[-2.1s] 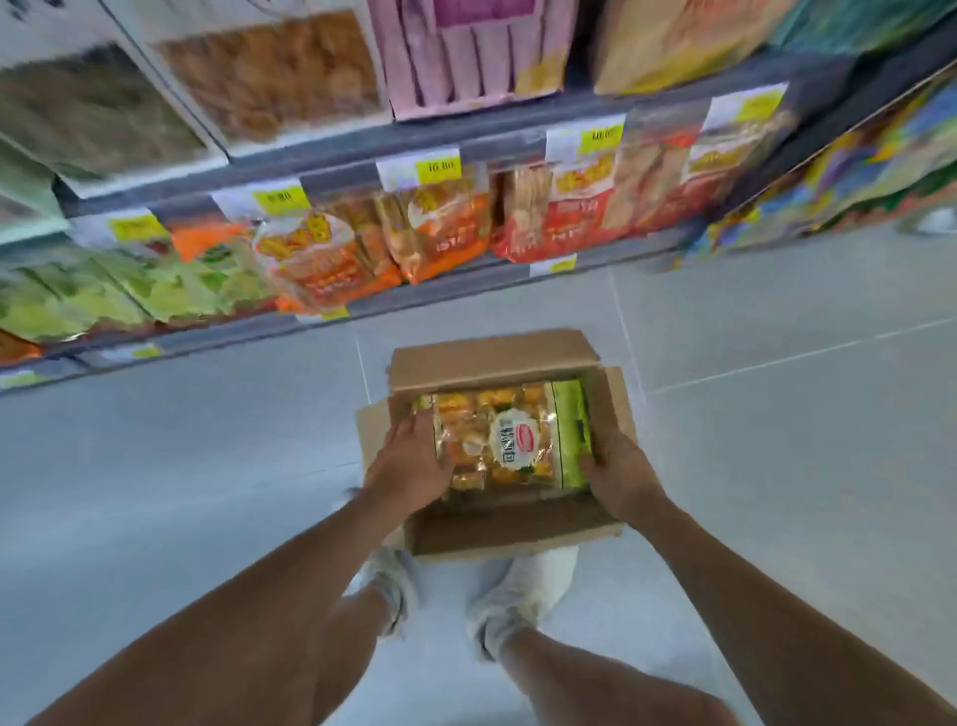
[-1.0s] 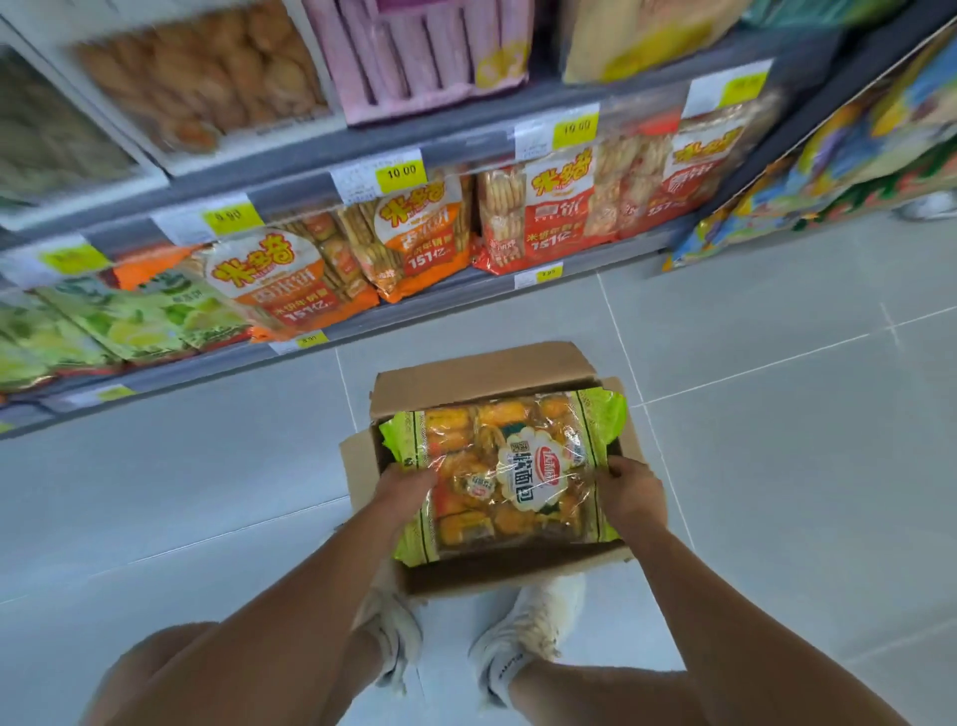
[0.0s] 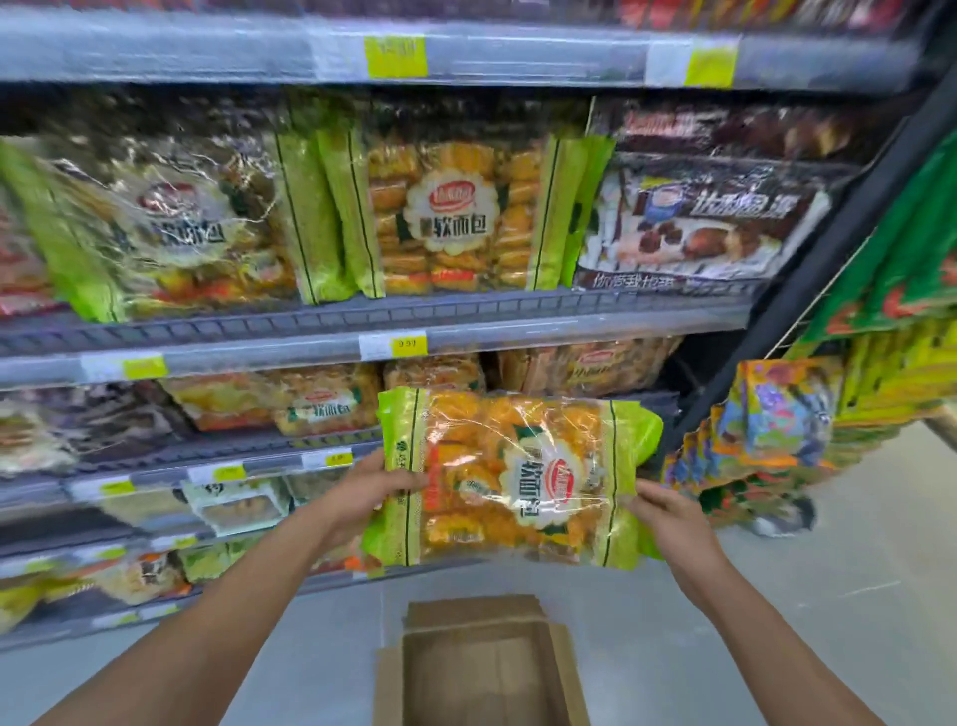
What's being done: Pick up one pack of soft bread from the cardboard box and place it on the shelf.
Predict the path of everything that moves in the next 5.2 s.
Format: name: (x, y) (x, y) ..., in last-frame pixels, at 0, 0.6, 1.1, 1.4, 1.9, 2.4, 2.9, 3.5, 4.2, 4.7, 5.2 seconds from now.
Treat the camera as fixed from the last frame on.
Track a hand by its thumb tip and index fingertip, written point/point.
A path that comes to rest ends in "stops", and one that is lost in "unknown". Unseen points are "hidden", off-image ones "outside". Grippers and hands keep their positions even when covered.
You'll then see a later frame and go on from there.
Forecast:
large green-edged soft bread pack: (511, 479) (497, 464) (520, 443) (526, 445) (532, 430) (495, 386) (496, 340) (457, 214) (454, 198) (460, 198) (467, 203)
left hand: (436, 479)/(424, 457) (379, 441)/(383, 465) (360, 372)/(362, 443) (422, 435)/(388, 456) (418, 399)/(417, 391) (372, 354)/(345, 345) (404, 354)/(345, 283) (378, 216)/(326, 180) (374, 210)/(324, 225) (387, 247)/(400, 227) (383, 253)/(403, 229)
right hand: (620, 501)/(616, 493) (613, 484)/(604, 438) (629, 408)/(615, 406) (642, 408)/(620, 408) (665, 362)/(634, 383) (650, 398)/(643, 351) (604, 382)/(652, 309) (555, 255)/(606, 202) (541, 241)/(572, 257) (523, 253)/(537, 257) (523, 255)/(540, 257)

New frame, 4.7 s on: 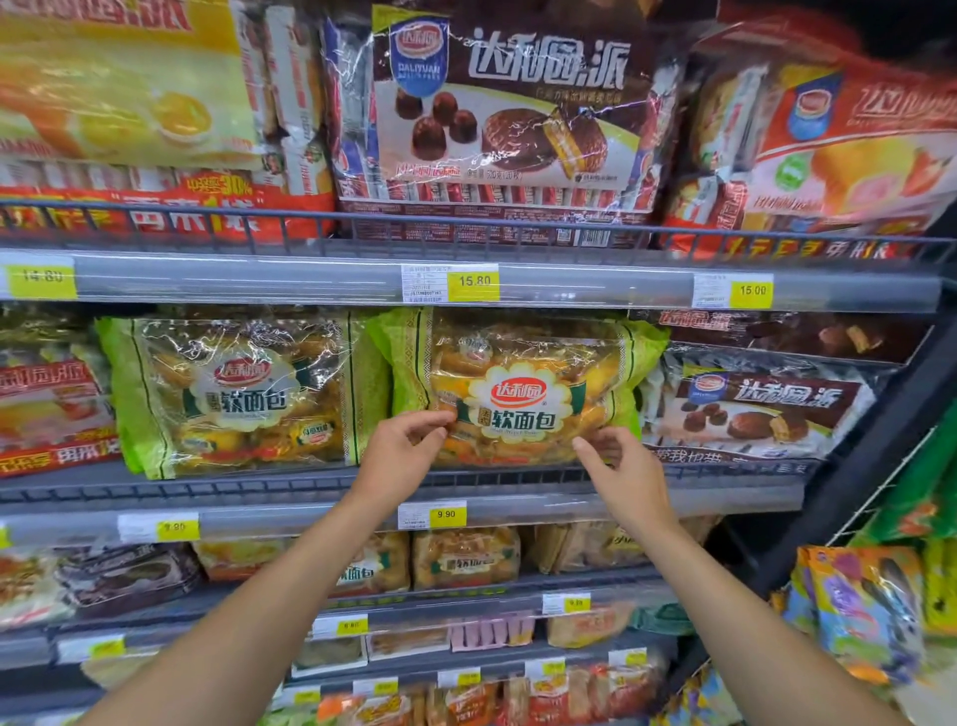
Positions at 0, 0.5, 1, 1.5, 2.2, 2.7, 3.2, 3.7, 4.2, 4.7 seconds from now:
large green-edged soft bread pack: (517, 389) (522, 390) (528, 415) (516, 400) (521, 398) (519, 396) (520, 399) (519, 401) (529, 401) (529, 401)
left hand: (443, 428)/(458, 412) (437, 431)/(459, 410) (453, 452)/(451, 453) (473, 455)/(469, 383) (458, 422)/(437, 360) (478, 415)/(417, 398) (475, 417)/(423, 411) (443, 388)/(398, 390) (416, 469)/(349, 423) (234, 487)/(212, 438)
right hand: (575, 439)/(586, 440) (572, 437)/(588, 438) (578, 466)/(593, 475) (554, 443)/(618, 376) (567, 425)/(654, 360) (572, 426)/(633, 403) (567, 417)/(620, 393) (570, 447)/(635, 406) (554, 486)/(611, 413) (354, 478)/(375, 431)

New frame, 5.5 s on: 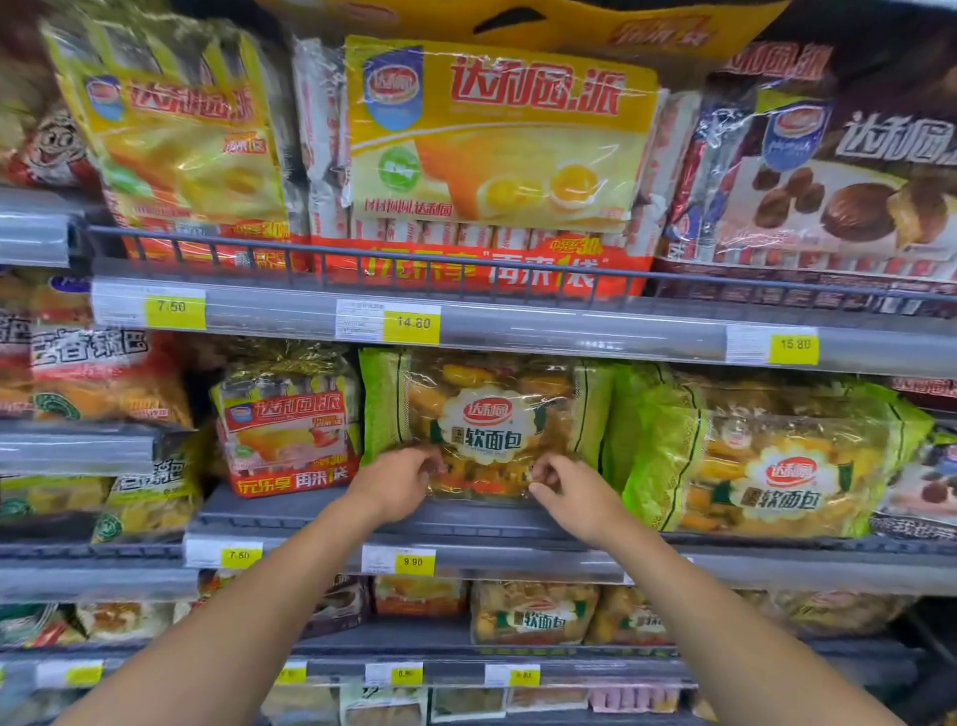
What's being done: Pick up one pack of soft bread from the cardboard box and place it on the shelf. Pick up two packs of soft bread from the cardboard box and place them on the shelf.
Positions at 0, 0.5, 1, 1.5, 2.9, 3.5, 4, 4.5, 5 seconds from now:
small clear soft bread pack: (631, 618) (631, 618) (631, 618) (631, 618) (631, 618) (631, 618) (631, 618) (631, 618) (643, 602)
left hand: (424, 472)/(445, 474) (445, 474)/(438, 464) (450, 471)/(435, 389) (447, 468)/(437, 387) (549, 699)/(554, 629) (538, 590)/(498, 593) (532, 570)/(507, 558) (538, 585)/(504, 595) (629, 634)/(582, 626)
right hand: (530, 484)/(532, 479) (527, 480)/(540, 471) (517, 476)/(560, 405) (519, 472)/(557, 402) (653, 720)/(636, 645) (573, 627)/(595, 611) (563, 612)/(568, 601) (571, 618)/(582, 613) (678, 638)/(695, 650)

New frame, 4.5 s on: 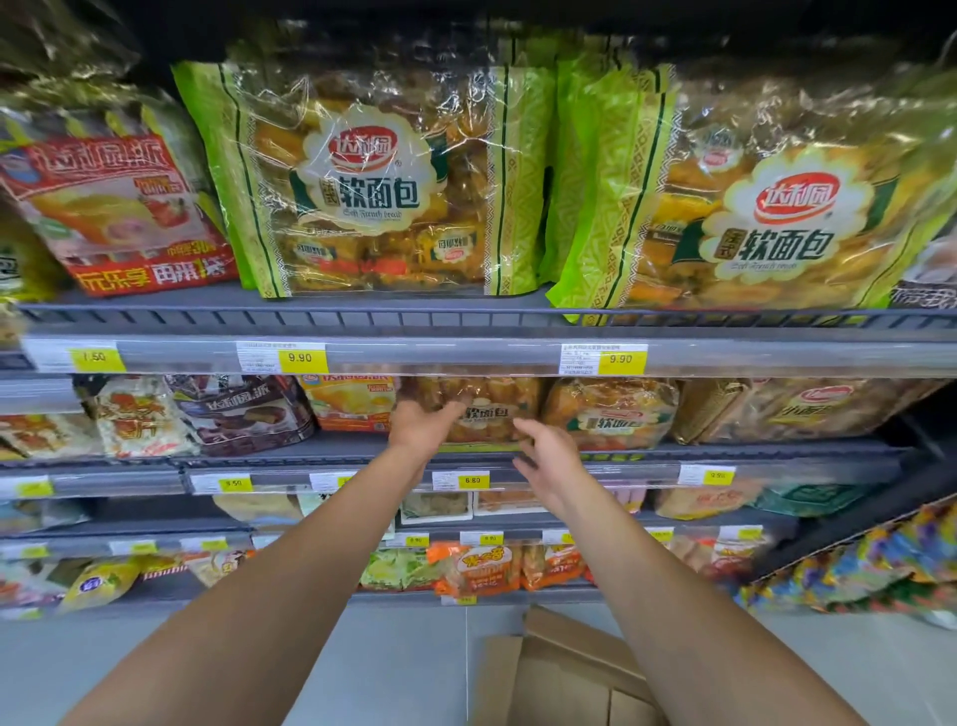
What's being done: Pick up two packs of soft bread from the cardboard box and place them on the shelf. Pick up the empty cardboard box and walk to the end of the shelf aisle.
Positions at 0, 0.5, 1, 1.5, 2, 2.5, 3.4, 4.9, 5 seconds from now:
left hand: (471, 389)/(442, 405) (571, 433)/(528, 431) (593, 424)/(563, 428) (574, 420)/(557, 376) (510, 435)/(428, 412) (505, 420)/(438, 381) (511, 470)/(457, 424) (560, 698)/(547, 645) (553, 704)/(542, 651)
right hand: (511, 422)/(530, 421) (631, 437)/(653, 452) (616, 441)/(654, 409) (622, 413)/(648, 390) (607, 420)/(684, 401) (573, 405)/(660, 387) (593, 457)/(676, 418) outside/(735, 725) outside

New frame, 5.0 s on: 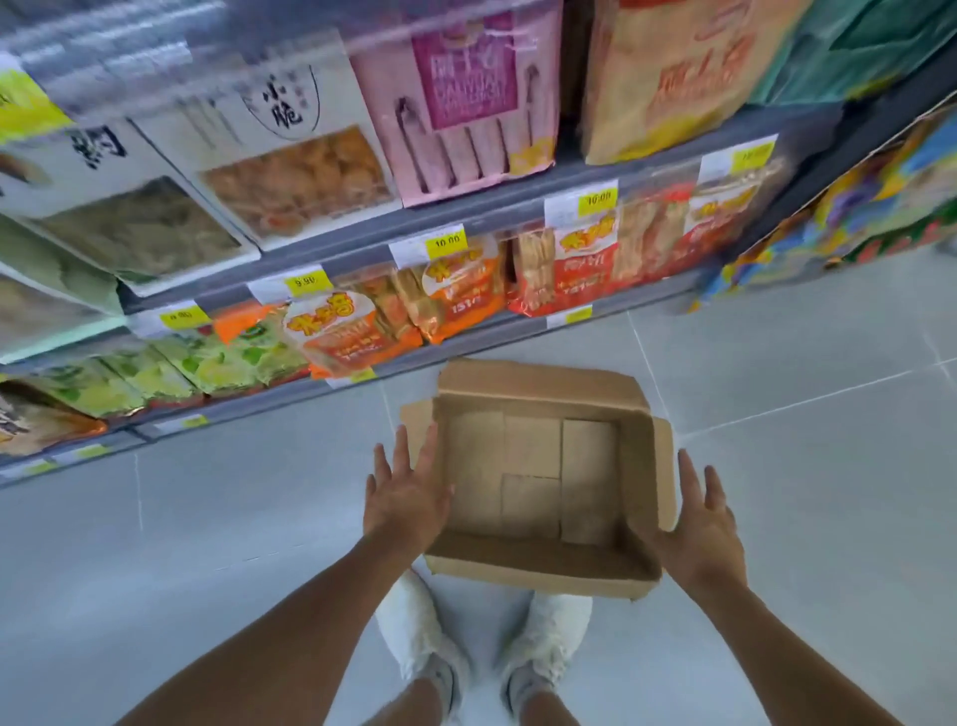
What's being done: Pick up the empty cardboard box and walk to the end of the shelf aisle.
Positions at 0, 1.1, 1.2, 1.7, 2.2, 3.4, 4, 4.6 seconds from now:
open cardboard box: (538, 479) (560, 485) (569, 486) (657, 527) hidden hidden hidden hidden
left hand: (450, 476)/(426, 419) (450, 430)/(434, 424) (452, 415)/(442, 428) (381, 475)/(349, 340) unknown
right hand: (625, 511)/(687, 450) (679, 524)/(694, 454) (696, 529)/(717, 455) (949, 600)/outside unknown

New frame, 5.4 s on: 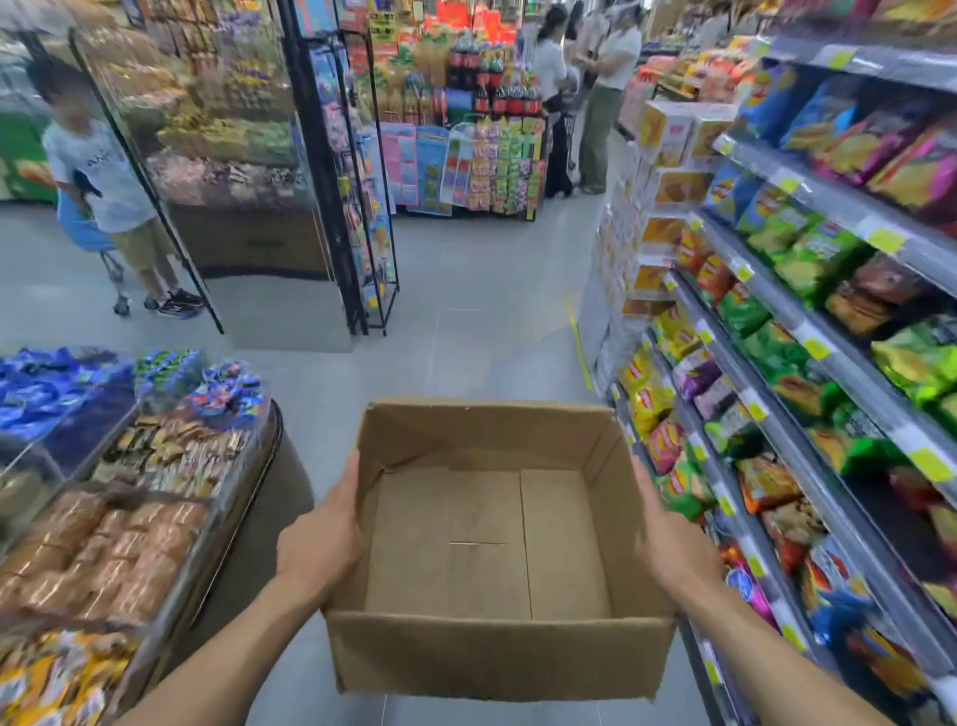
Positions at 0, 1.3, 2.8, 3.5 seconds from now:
open cardboard box: (498, 548) (491, 231) (554, 260) (547, 326)
left hand: (345, 519)/(356, 442) (431, 222)/(436, 196) (546, 242)/(559, 235) (538, 308)/(555, 302)
right hand: (651, 531)/(646, 450) (557, 236)/(557, 207) (564, 289)/(586, 279) (549, 355)/(570, 346)

